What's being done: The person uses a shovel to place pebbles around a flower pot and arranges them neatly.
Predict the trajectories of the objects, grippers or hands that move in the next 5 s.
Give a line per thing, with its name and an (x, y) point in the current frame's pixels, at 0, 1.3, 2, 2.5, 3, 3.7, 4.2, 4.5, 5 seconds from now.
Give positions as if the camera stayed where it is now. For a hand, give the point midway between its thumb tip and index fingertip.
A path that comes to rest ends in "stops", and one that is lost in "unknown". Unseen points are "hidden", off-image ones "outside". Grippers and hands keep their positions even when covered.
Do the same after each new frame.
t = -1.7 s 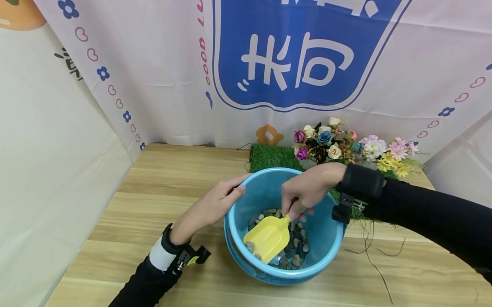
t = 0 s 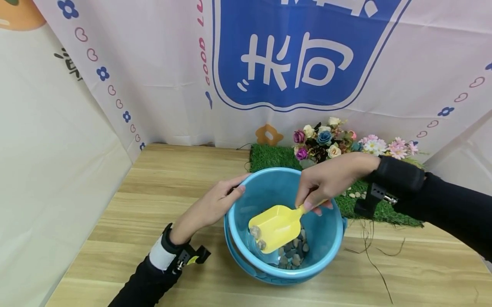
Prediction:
yellow toy shovel: (289, 220) (358, 183) (368, 198) (365, 207) (363, 212) (357, 210) (356, 205) (363, 207) (368, 198)
pair of pale pebbles: (258, 238) (320, 181) (338, 185) (338, 193) stops
right hand: (305, 211) (366, 183) (374, 202) (371, 215) (369, 220) (353, 218) (353, 212) (362, 215) (376, 207)

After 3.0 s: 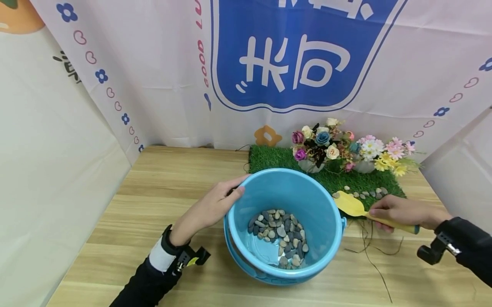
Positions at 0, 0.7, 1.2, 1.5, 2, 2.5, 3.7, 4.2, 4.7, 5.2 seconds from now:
yellow toy shovel: (362, 211) (356, 209) (354, 204) (361, 206) (366, 198) (347, 176) (285, 208) (281, 207) (278, 208) (274, 214)
right hand: (368, 220) (352, 217) (352, 212) (361, 214) (374, 207) (354, 181) (291, 204) (283, 199) (275, 200) (277, 212)

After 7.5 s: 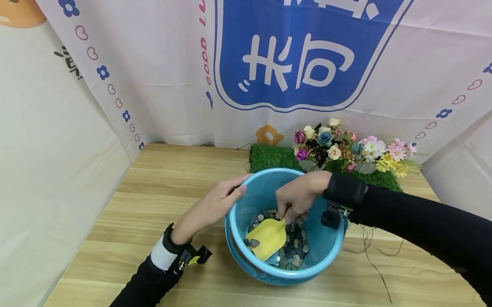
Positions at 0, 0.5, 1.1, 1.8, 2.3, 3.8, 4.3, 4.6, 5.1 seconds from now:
yellow toy shovel: (278, 229) (282, 226) (281, 226) (287, 225) (289, 224) (312, 211) (326, 201) (341, 194) (365, 189)
small bunch of grey and beige pebbles: (251, 243) (253, 243) (259, 251) (263, 252) (262, 251) (281, 226) (294, 208) (306, 195) (331, 181)
right hand: (285, 218) (291, 215) (287, 220) (295, 217) (294, 219) (317, 207) (332, 197) (345, 192) (370, 188)

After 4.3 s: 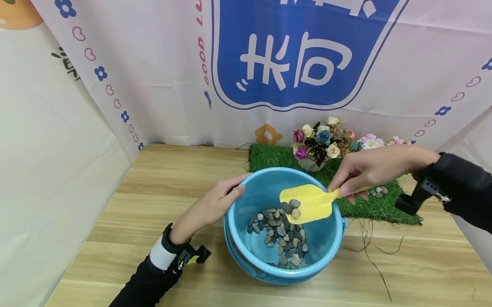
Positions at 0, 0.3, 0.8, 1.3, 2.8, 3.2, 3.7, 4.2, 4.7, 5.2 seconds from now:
yellow toy shovel: (324, 200) (339, 192) (364, 187) (365, 195) (355, 216) (352, 216) (349, 215) (348, 211) (346, 207) (346, 204)
small bunch of grey and beige pebbles: (292, 207) (305, 194) (330, 180) (335, 184) hidden hidden hidden hidden hidden hidden
right hand: (330, 196) (344, 191) (369, 187) (367, 197) (357, 223) (353, 223) (349, 221) (344, 217) (341, 209) (342, 209)

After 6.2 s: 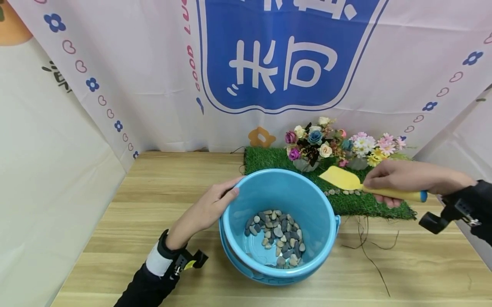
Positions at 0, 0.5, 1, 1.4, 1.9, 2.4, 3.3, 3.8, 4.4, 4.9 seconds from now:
yellow toy shovel: (357, 185) (346, 170) (305, 197) (286, 214) (276, 221) (275, 222) (268, 229) (269, 229) (272, 226) (278, 224)
right hand: (359, 191) (350, 174) (308, 202) (291, 218) (281, 220) (278, 222) (271, 227) (274, 225) (283, 221) (285, 222)

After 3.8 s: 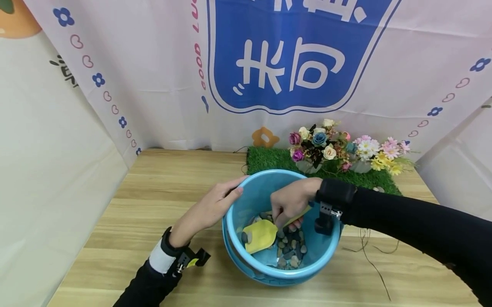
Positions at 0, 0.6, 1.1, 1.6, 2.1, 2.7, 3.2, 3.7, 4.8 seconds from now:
yellow toy shovel: (272, 229) (277, 226) (283, 224) (291, 219) (312, 205) (348, 182) (360, 197) (348, 208) (348, 211)
dark grey and light pebble pair: (247, 238) (245, 236) (246, 231) (253, 221) (274, 202) (319, 172) (337, 188) hidden hidden
right hand: (277, 226) (287, 221) (290, 222) (297, 217) (316, 203) (357, 185) (364, 199) (350, 210) (332, 210)

